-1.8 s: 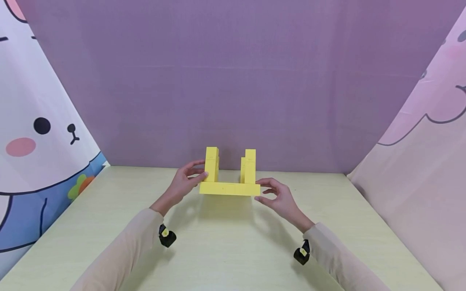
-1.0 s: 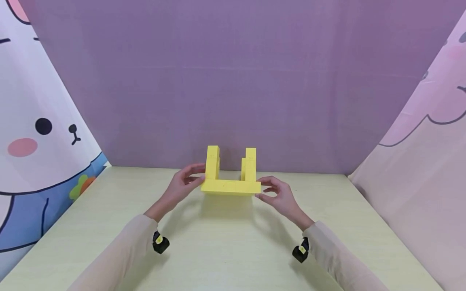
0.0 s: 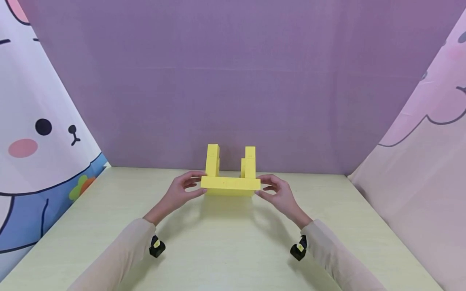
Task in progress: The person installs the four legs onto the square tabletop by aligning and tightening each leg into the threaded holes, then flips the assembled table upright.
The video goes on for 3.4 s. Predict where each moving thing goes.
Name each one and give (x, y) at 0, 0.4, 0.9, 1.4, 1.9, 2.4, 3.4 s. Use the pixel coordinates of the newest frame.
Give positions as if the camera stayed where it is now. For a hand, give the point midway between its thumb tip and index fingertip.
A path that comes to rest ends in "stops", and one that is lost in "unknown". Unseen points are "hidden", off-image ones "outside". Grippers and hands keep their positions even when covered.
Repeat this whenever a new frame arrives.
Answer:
small yellow square table: (231, 180) (230, 180) (231, 179) (232, 181) (233, 182) (233, 185) (233, 191)

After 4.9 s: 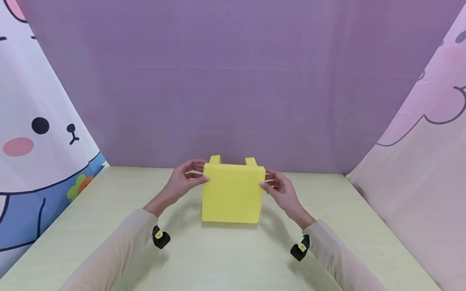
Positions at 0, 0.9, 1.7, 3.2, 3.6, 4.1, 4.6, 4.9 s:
small yellow square table: (233, 191) (233, 191) (233, 188) (233, 184) (232, 183) (232, 180) (232, 176) (233, 175)
right hand: (260, 177) (260, 172) (259, 167) (259, 177) (257, 176) (257, 173) stops

